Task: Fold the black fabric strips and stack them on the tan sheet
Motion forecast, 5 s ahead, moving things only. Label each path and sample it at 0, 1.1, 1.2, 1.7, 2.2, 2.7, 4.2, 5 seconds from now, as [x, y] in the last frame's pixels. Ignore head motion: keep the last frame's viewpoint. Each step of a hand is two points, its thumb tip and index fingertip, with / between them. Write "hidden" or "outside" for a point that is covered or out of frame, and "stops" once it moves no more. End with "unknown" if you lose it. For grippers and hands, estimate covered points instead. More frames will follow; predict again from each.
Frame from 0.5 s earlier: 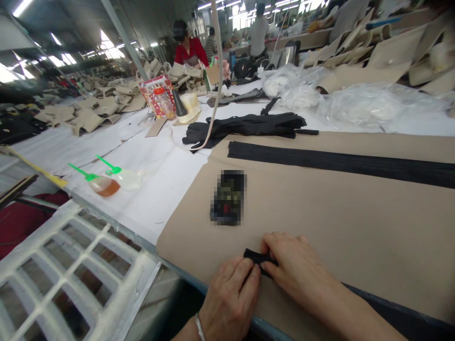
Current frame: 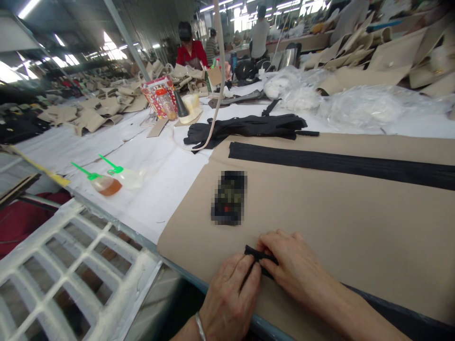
black fabric strip: [370, 305] [367, 305] [366, 305] [364, 304] [363, 304] [362, 304] [414, 321] [432, 328]
left hand: [252, 287]/[265, 266] [248, 278]/[256, 263] [248, 278]/[256, 263] [247, 276]/[255, 261] [242, 273]/[252, 258] [242, 274]/[251, 259] [246, 263]/[263, 255] [250, 266]/[275, 259]
right hand: [268, 258]/[261, 259] [266, 256]/[253, 258] [267, 257]/[252, 257] [271, 264]/[253, 257] [275, 261]/[252, 254] [269, 261]/[250, 254] [282, 267]/[274, 267] [309, 284]/[296, 275]

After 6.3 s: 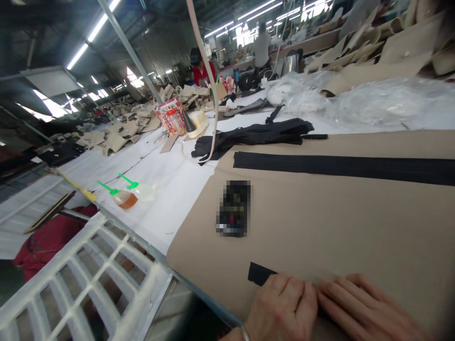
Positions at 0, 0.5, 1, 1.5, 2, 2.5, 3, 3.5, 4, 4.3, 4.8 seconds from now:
black fabric strip: [314, 301] [331, 310] outside outside outside outside outside outside outside outside outside
left hand: [313, 308]/[317, 285] [311, 308]/[316, 286] [305, 313]/[323, 291] [306, 310]/[330, 292] [306, 313]/[344, 301] [307, 311]/[348, 305] outside/[389, 324] [259, 296]/[281, 281] [297, 321]/[313, 298] [295, 322]/[315, 298] [298, 323]/[339, 311]

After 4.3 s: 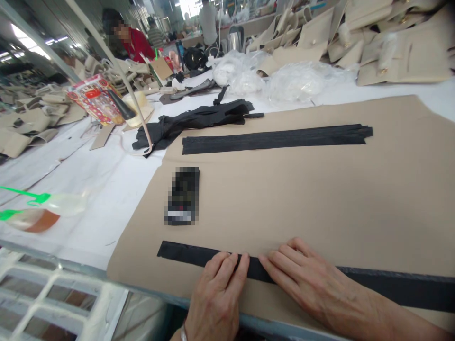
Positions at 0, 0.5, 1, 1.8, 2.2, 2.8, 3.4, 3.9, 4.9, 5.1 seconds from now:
black fabric strip: [320, 277] [309, 278] [300, 278] [316, 283] [323, 285] [323, 287] [328, 287] [329, 286] [321, 290] [323, 290]
left hand: [233, 282]/[249, 255] [236, 281]/[264, 259] [236, 281]/[270, 262] [274, 290]/[301, 270] [276, 288]/[310, 273] [323, 302]/[347, 281] [324, 297]/[360, 284] [339, 301]/[364, 289] [369, 311]/[396, 297] [367, 309]/[411, 296]
right hand: [282, 275]/[266, 272] [304, 282]/[281, 273] [325, 287]/[296, 274] [345, 293]/[321, 282] [379, 302]/[341, 286] [383, 305]/[349, 287] [422, 317]/[378, 295] outside/[405, 300] outside outside

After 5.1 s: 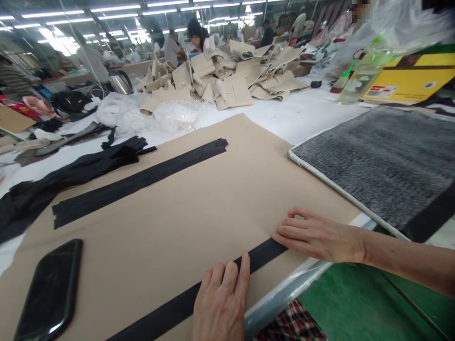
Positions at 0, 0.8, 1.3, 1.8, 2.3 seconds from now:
black fabric strip: [193, 299] [216, 286] [217, 284] [218, 283] [221, 283]
left hand: [230, 285]/[245, 255] [256, 271]/[270, 242] [262, 267]/[272, 239] [271, 260]/[276, 235] [279, 255]/[282, 233]
right hand: [292, 242]/[275, 241] [294, 235]/[279, 234] [292, 228]/[281, 232] [299, 236]/[285, 234] [307, 234]/[290, 232]

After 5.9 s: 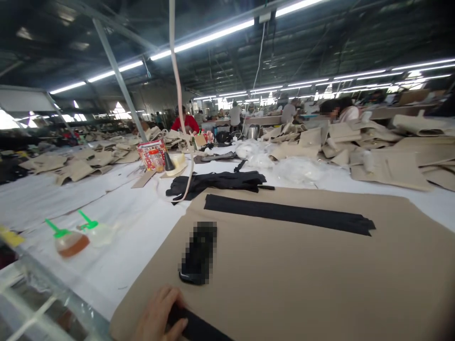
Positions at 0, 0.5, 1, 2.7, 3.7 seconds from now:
black fabric strip: [210, 333] [255, 269] [284, 228] [268, 212] [268, 212]

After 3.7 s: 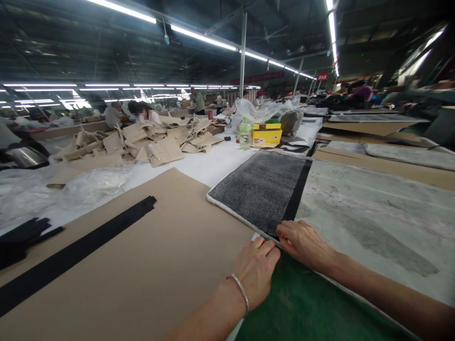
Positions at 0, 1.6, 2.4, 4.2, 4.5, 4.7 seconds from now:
left hand: [272, 264]/[281, 259] [272, 253]/[272, 240] outside unknown

